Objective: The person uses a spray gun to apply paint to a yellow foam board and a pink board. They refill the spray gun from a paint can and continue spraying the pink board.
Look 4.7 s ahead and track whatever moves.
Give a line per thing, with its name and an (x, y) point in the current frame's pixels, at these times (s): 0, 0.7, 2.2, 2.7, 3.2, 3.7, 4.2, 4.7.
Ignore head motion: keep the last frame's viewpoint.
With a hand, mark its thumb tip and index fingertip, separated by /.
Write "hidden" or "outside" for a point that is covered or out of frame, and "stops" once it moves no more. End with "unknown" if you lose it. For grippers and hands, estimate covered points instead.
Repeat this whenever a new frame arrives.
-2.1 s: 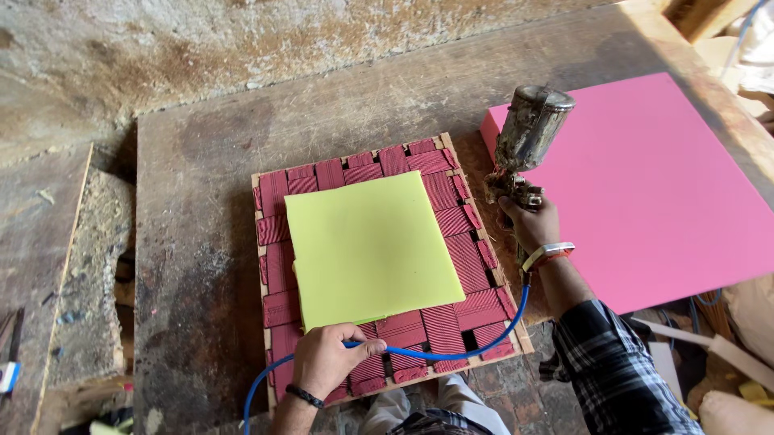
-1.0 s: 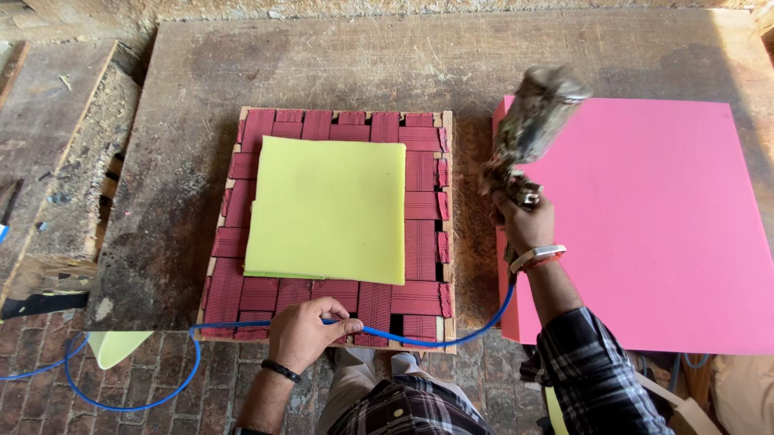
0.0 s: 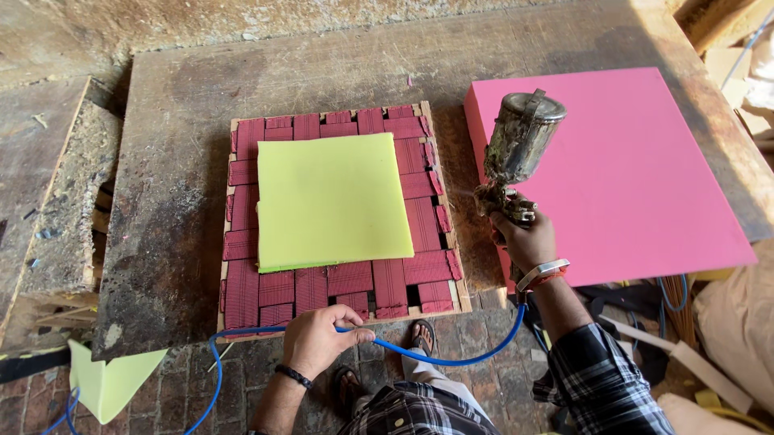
metal spray gun with cup: (514, 160) (530, 201) (543, 293) (539, 311) (526, 310) (476, 304) (402, 325) (382, 350)
blue air hose: (389, 347) (373, 364) (363, 425) outside outside outside outside outside
left hand: (372, 336)/(356, 326) (362, 354)/(346, 338) (357, 415)/(346, 392) outside/(363, 421) outside/(353, 434) outside outside/(237, 426) outside/(212, 415)
right hand: (494, 212)/(497, 199) (502, 248)/(506, 236) (505, 341)/(517, 319) (510, 367)/(516, 341) (495, 369)/(499, 343) (453, 366)/(455, 350) (376, 385)/(390, 359) (340, 407)/(357, 377)

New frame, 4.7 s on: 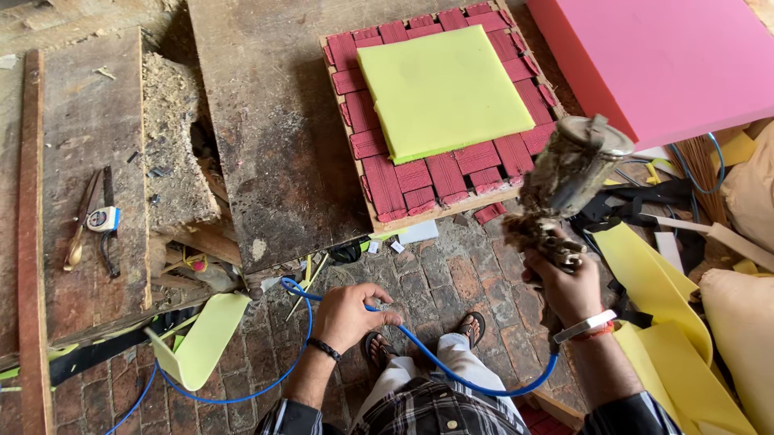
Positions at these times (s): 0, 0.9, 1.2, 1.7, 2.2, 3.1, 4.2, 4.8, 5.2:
metal spray gun with cup: (562, 191) (481, 182) (465, 176) (456, 147) (433, 120) (402, 43) outside outside outside
blue air hose: (409, 335) (360, 348) (358, 345) (343, 326) (329, 308) (321, 233) (289, 193) (295, 177) (311, 170)
left hand: (400, 321)/(385, 302) (354, 336)/(340, 319) (350, 335)/(336, 316) (334, 315)/(321, 301) (320, 299)/(306, 286) (309, 234)/(291, 227) (280, 198)/(273, 196) (284, 184)/(274, 183) (299, 177)/(290, 177)
right hand: (528, 254)/(531, 231) (460, 254)/(467, 225) (451, 249)/(464, 215) (437, 217)/(439, 199) (418, 189)/(429, 159) (399, 109)/(406, 85) (369, 61)/(383, 38) (375, 29)/(386, 6) (407, 20)/(415, 9)

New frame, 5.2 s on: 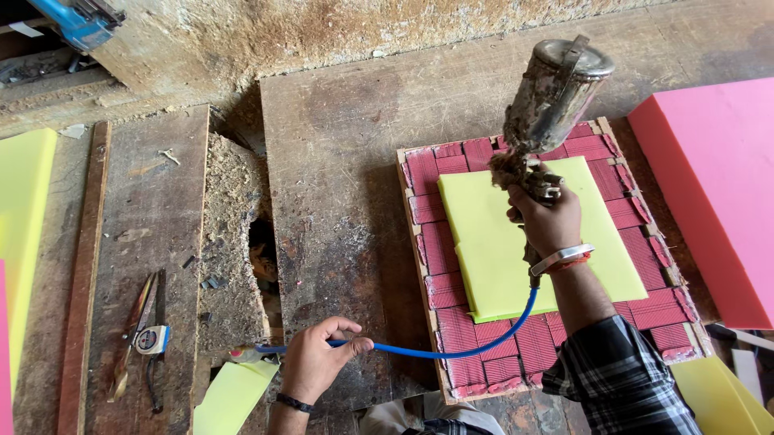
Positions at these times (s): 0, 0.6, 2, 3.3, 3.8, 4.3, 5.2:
metal spray gun with cup: (544, 118) (616, 110) outside outside (737, 398) (754, 335) outside
blue air hose: (387, 348) (438, 346) (519, 354) outside outside outside outside
left hand: (370, 344)/(357, 332) (421, 341)/(405, 330) (502, 349)/(490, 337) unknown
right hand: (515, 187)/(523, 171) (577, 178)/(583, 166) (714, 224)/(722, 217) outside outside outside/(759, 386) outside

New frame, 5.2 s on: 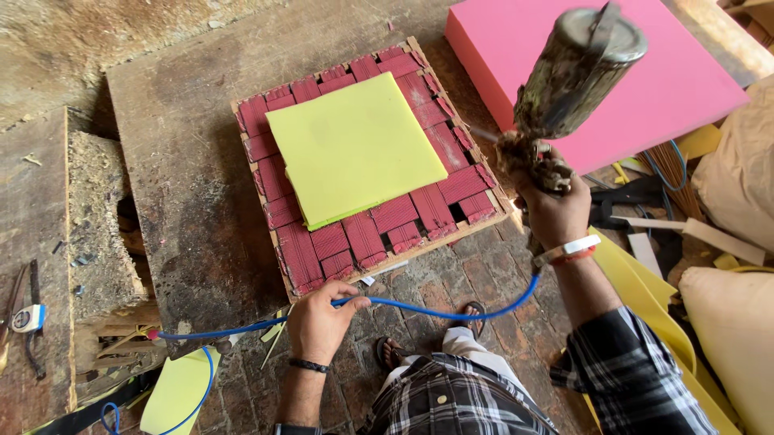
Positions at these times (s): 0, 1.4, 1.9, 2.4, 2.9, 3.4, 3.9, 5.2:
metal spray gun with cup: (561, 103) (412, 11) (346, 28) (318, 68) (340, 127) (367, 186) (406, 245) (467, 201)
blue air hose: (387, 302) (337, 251) (274, 263) (266, 285) (278, 303) (292, 339) (290, 376) (357, 354)
left hand: (368, 301)/(353, 294) (321, 258)/(305, 257) (269, 269)/(258, 265) (264, 288)/(254, 281) (275, 301)/(264, 286) (286, 329)/(275, 310) (286, 366)/(276, 345) (346, 345)/(335, 326)
right hand: (515, 175)/(526, 153) (404, 84)/(406, 63) (343, 106)/(348, 95) (324, 143)/(331, 118) (338, 197)/(347, 171) (357, 259)/(365, 235) (379, 317)/(393, 286) (447, 274)/(457, 245)

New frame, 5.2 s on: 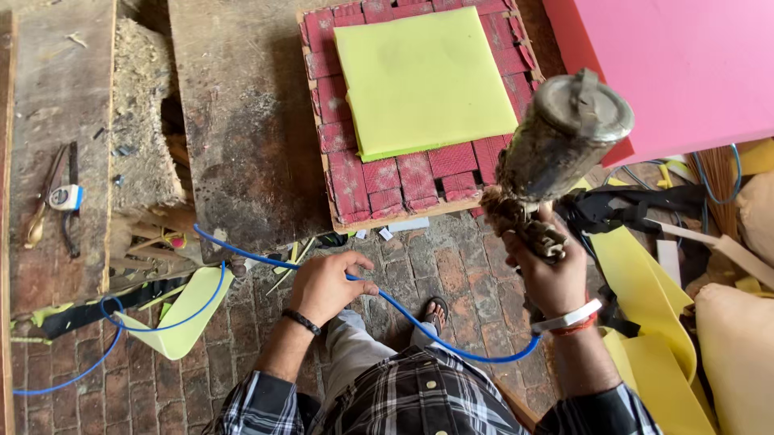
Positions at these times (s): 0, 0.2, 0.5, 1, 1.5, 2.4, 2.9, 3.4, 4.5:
metal spray gun with cup: (549, 163) (569, 165) (590, 173) (622, 182) (655, 182) (696, 131) (647, 29) outside outside
blue air hose: (393, 302) (413, 310) (413, 307) (433, 308) (464, 311) (467, 286) (428, 242) (386, 203) (361, 210)
left hand: (379, 292)/(370, 271) (399, 299)/(389, 279) (398, 293)/(390, 273) (421, 296)/(411, 277) (454, 301)/(446, 283) (448, 276)/(439, 262) (411, 242)/(396, 226) (372, 206)/(358, 194) (352, 215)/(338, 201)
right hand: (508, 238)/(522, 210) (532, 238)/(548, 209) (541, 239)/(547, 215) (574, 247)/(587, 220) (601, 246)/(614, 219) (628, 196)/(643, 175) (586, 105)/(597, 88) (527, 42)/(534, 18) (486, 64)/(497, 39)

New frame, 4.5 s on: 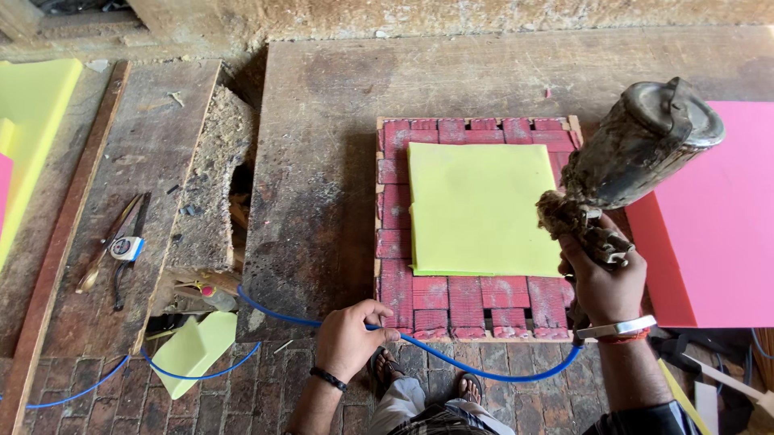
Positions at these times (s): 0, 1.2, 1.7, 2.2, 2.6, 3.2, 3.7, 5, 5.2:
metal spray gun with cup: (619, 169) (612, 232) (670, 275) (749, 295) (706, 305) (689, 238) outside (647, 326) (583, 294)
blue air hose: (414, 342) (471, 422) (441, 409) (447, 400) (471, 422) (449, 408) (476, 408) outside outside
left hand: (400, 336)/(388, 316) (444, 400)/(431, 381) (426, 392)/(417, 368) (432, 381)/(423, 355) (457, 402)/(448, 374) (428, 384)/(415, 359) (457, 388)/(453, 360) (453, 430)/(452, 389) (419, 426)/(415, 384)
right hand: (566, 235)/(579, 212) (587, 304)/(585, 276) (607, 336)/(622, 310) (650, 347)/(663, 329) (638, 374)/(641, 341) (615, 310)/(623, 282) (684, 337)/(696, 316) (603, 402)/(602, 373) (547, 382)/(550, 350)

